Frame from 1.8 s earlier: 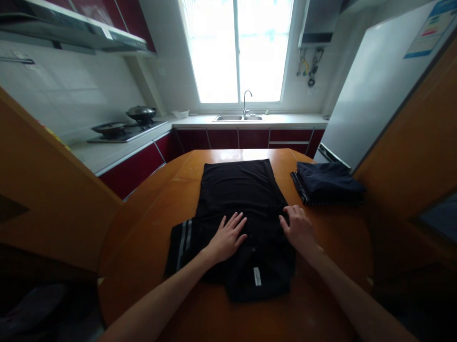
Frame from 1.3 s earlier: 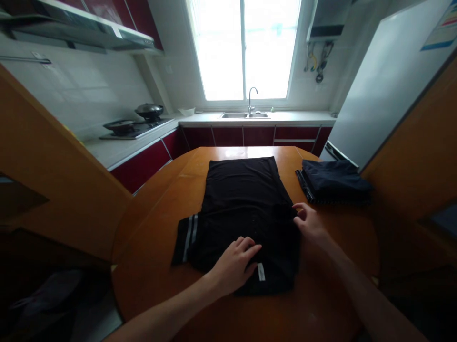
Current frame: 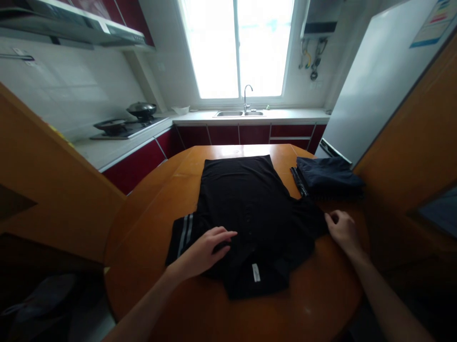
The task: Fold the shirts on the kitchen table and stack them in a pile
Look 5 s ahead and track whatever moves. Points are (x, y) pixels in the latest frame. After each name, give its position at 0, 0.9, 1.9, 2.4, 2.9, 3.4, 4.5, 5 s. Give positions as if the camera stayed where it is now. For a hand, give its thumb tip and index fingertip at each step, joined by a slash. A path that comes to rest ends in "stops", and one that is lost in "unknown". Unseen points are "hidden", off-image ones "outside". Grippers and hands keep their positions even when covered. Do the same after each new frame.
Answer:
black polo shirt with striped sleeve: (244, 216) (240, 230) (237, 245) (237, 243) (241, 238) (244, 233) (243, 227) (241, 226)
left hand: (227, 249)/(238, 237) (148, 264)/(163, 258) (200, 172)/(199, 171) (207, 166)/(207, 165) (206, 164)/(206, 164) (206, 164)/(205, 164) (221, 170)/(217, 165) (236, 174)/(236, 168)
right hand: (327, 214)/(329, 218) (319, 254)/(316, 262) (274, 172)/(276, 170) (271, 168)/(273, 167) (275, 164)/(275, 164) (276, 161)/(274, 159) (257, 167)/(261, 162) (242, 172)/(243, 165)

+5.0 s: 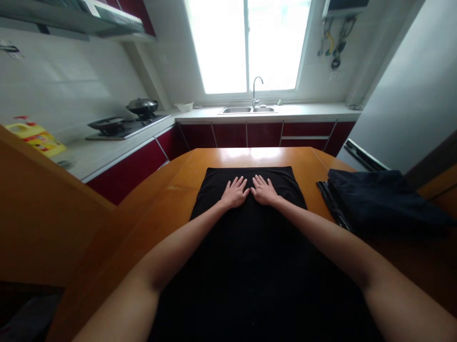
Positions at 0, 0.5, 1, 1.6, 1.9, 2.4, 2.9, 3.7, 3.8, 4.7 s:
black polo shirt with striped sleeve: (252, 261) (254, 263) (254, 264) (256, 267) (255, 267) (254, 267) (253, 269) (254, 274) (255, 275) (255, 267)
left hand: (246, 188)/(245, 179) (231, 180)/(226, 174) (225, 175)/(216, 170) (228, 174)/(219, 169) (246, 192)/(243, 182) (237, 205)/(235, 193) (212, 223)/(214, 211) (222, 257)/(227, 236) (229, 266)/(234, 241) (273, 226)/(274, 212)
right hand: (253, 186)/(254, 176) (276, 175)/(283, 169) (277, 177)/(281, 173) (277, 174)/(283, 167) (254, 193)/(258, 183) (279, 197)/(282, 188) (309, 204)/(306, 203) (270, 228)/(270, 211) (265, 232)/(267, 212) (278, 223)/(284, 208)

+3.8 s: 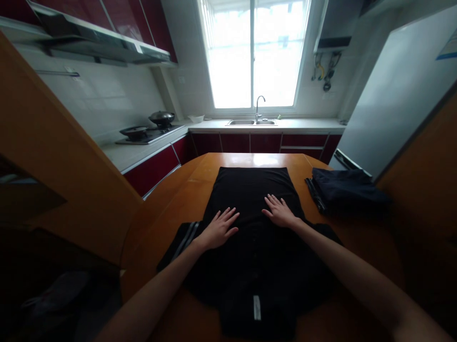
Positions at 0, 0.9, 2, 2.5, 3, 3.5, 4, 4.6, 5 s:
left hand: (237, 228)/(241, 214) (269, 206)/(270, 197) (272, 203)/(274, 195) (272, 202)/(274, 193) (272, 202)/(274, 193) (272, 202)/(273, 193) (251, 181)/(248, 176) (253, 191)/(254, 184) (251, 251)/(260, 233)
right hand: (263, 209)/(265, 198) (273, 205)/(278, 195) (273, 204)/(275, 194) (277, 177)/(280, 175) (287, 169)/(288, 169) (271, 171)/(273, 167) (261, 178)/(265, 173) (261, 180)/(261, 174) (269, 241)/(263, 224)

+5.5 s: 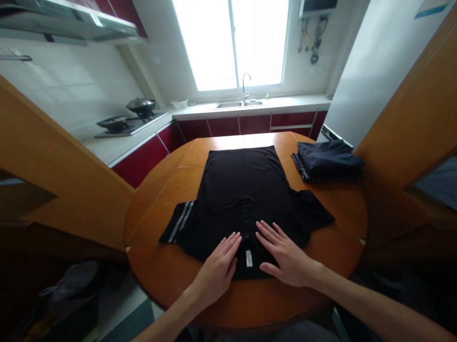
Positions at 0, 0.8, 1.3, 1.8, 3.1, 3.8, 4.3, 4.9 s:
black polo shirt with striped sleeve: (244, 202) (245, 213) (245, 215) (249, 216) (248, 211) stops
left hand: (233, 258)/(245, 238) (222, 286)/(234, 261) (194, 237)/(191, 224) (168, 234)/(158, 236) (199, 205)/(202, 201) (190, 263)/(201, 245) (215, 215)/(221, 204) (202, 200)/(201, 193)
right hand: (262, 270)/(253, 235) (270, 276)/(261, 265) (270, 245)/(265, 226) (230, 220)/(226, 215) (221, 228)/(212, 219) (217, 233)/(210, 221) (219, 226)/(214, 215) (219, 226)/(214, 214)

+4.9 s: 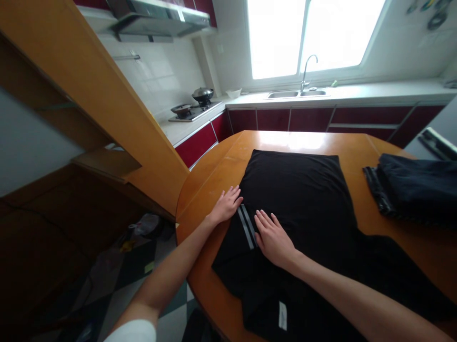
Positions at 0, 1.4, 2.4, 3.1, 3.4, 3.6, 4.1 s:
left hand: (243, 197)/(243, 189) (243, 184)/(241, 185) (239, 200)/(239, 196) (248, 191)/(248, 182) (257, 196)/(254, 185) (263, 200)/(264, 189) (279, 221)/(286, 205)
right hand: (257, 233)/(253, 216) (255, 232)/(253, 215) (255, 232)/(252, 215) (255, 233)/(252, 215) (254, 234)/(252, 216) (255, 232)/(252, 219) (400, 252)/(398, 239)

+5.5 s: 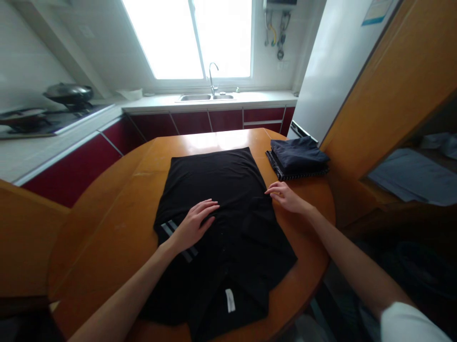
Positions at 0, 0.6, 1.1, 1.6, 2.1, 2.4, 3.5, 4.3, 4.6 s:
left hand: (214, 218)/(221, 207) (252, 237)/(262, 235) (274, 244)/(282, 230) (304, 312)/(310, 265) (187, 198)/(196, 190) (183, 211)/(187, 204) (187, 212)/(190, 203) stops
right hand: (270, 195)/(266, 196) (270, 194)/(271, 198) (270, 194)/(270, 198) (269, 195)/(271, 199) (258, 204)/(254, 197) (256, 214)/(259, 196) (253, 210)/(258, 192) (263, 184)/(259, 179) (261, 177)/(263, 179)

